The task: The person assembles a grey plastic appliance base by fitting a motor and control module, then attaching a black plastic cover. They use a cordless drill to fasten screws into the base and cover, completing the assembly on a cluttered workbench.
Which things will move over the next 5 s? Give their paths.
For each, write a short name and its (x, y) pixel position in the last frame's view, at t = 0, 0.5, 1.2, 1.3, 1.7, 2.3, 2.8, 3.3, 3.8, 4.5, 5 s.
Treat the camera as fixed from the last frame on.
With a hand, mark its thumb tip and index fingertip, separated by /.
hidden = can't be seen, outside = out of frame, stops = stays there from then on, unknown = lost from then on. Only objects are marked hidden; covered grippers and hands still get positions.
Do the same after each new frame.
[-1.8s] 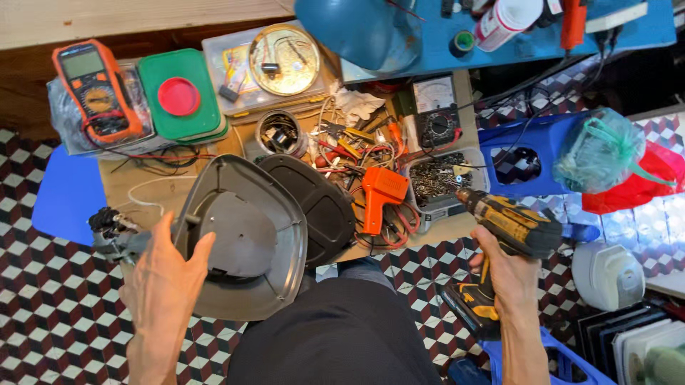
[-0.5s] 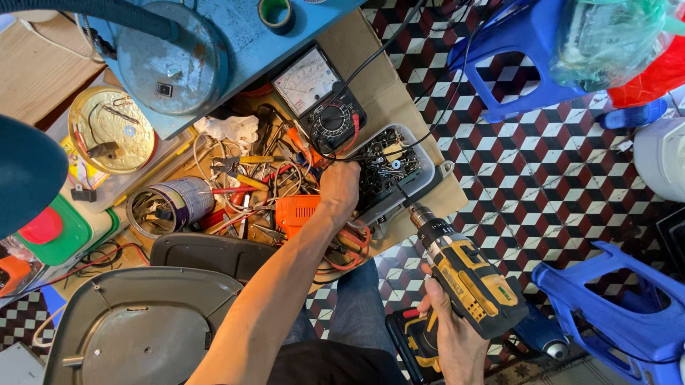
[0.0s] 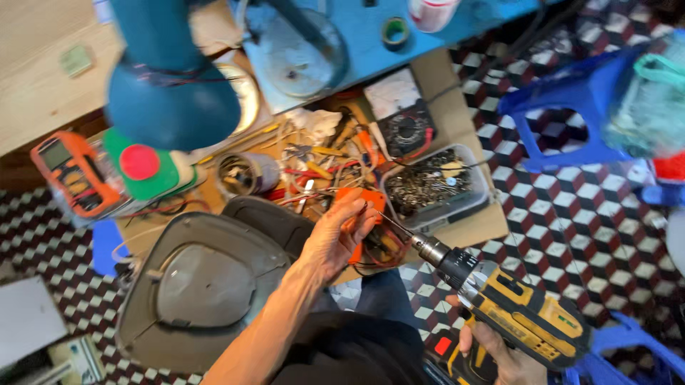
yellow and black cordless drill: (512, 315) (436, 234) (438, 223) (437, 222) (406, 217) (355, 207) (310, 207) (298, 206) (298, 206) (281, 198) (277, 196)
grey plastic fan base with stand: (201, 289) (201, 289) (201, 289) (201, 289) (201, 289) (202, 245) (187, 243) (187, 242) (188, 243) (196, 243) (195, 243)
small metal screw: hidden (279, 216) (274, 225) (274, 224) (268, 226) (228, 229) (197, 235) (191, 234) (193, 232) (188, 235) (187, 236)
left hand: (355, 204)/(360, 198) (267, 223)/(279, 222) (261, 224)/(274, 220) (260, 223)/(275, 221) (257, 306)/(256, 284) (165, 279)/(175, 271) (147, 280)/(173, 272) (151, 280)/(178, 272) (152, 280)/(180, 271) (189, 283)/(194, 269) (189, 286)/(194, 275)
right hand: (476, 317)/(474, 296) (416, 263)/(409, 234) (419, 253)/(412, 235) (417, 252)/(411, 235) (392, 244)/(382, 222) (342, 234)/(342, 222) (302, 232)/(298, 226) (289, 234)/(285, 226) (283, 236)/(284, 223) (272, 225)/(280, 224) (268, 222)/(273, 216)

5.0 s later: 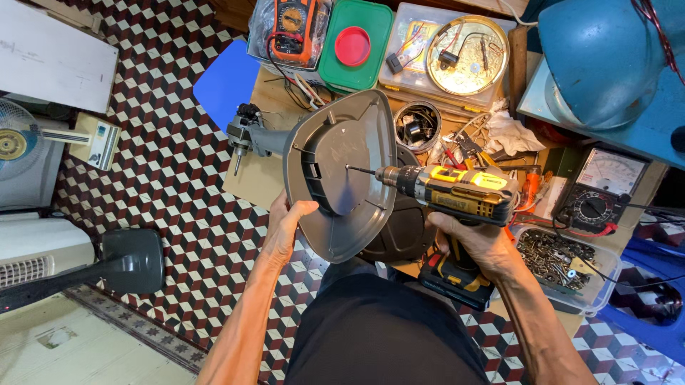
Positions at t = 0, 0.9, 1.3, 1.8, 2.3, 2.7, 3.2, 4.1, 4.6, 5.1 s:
yellow and black cordless drill: (455, 201) (453, 196) (453, 197) (453, 203) (487, 268) (657, 382) (597, 270) stops
grey plastic fan base with stand: (340, 173) (340, 174) (340, 173) (341, 174) (334, 177) (334, 181) (274, 145) (226, 116) (212, 119) (205, 107)
black plastic base cover: (402, 221) (402, 221) (402, 221) (402, 221) (402, 221) (402, 221) (402, 221) (402, 221) (374, 214) (352, 227)
left hand: (311, 204)/(312, 194) (309, 204)/(311, 193) (311, 203)/(313, 189) (312, 203)/(314, 190) (296, 199)/(302, 193) (292, 198)/(295, 194) (204, 161)/(223, 150) (127, 145)/(160, 127) (100, 142)/(140, 125) (85, 123)/(140, 105)
right hand: (431, 216)/(431, 211) (432, 217)/(435, 210) (430, 222)/(433, 195) (429, 226)/(431, 198) (449, 287)/(463, 257) (622, 355)/(610, 335) (569, 260)/(572, 246) (502, 249)/(513, 240) (434, 195)/(444, 191) (469, 198)/(469, 197)

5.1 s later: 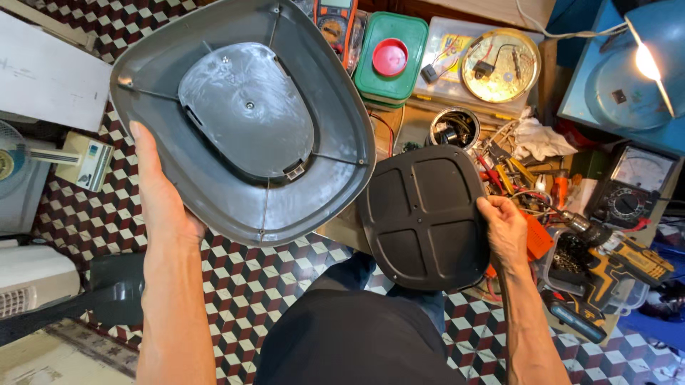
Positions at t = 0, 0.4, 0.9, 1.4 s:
grey plastic fan base with stand: (246, 115) (272, 113) (270, 98) (217, 162)
black plastic base cover: (422, 219) (477, 166) (518, 63) (300, 108)
left hand: (132, 130)/(172, 116) (160, 109)/(213, 106) (153, 100)/(210, 104) (155, 120)/(204, 116)
right hand: (482, 202)/(481, 202) (586, 132)/(584, 122) (642, 6)/outside (369, 37)/(369, 31)

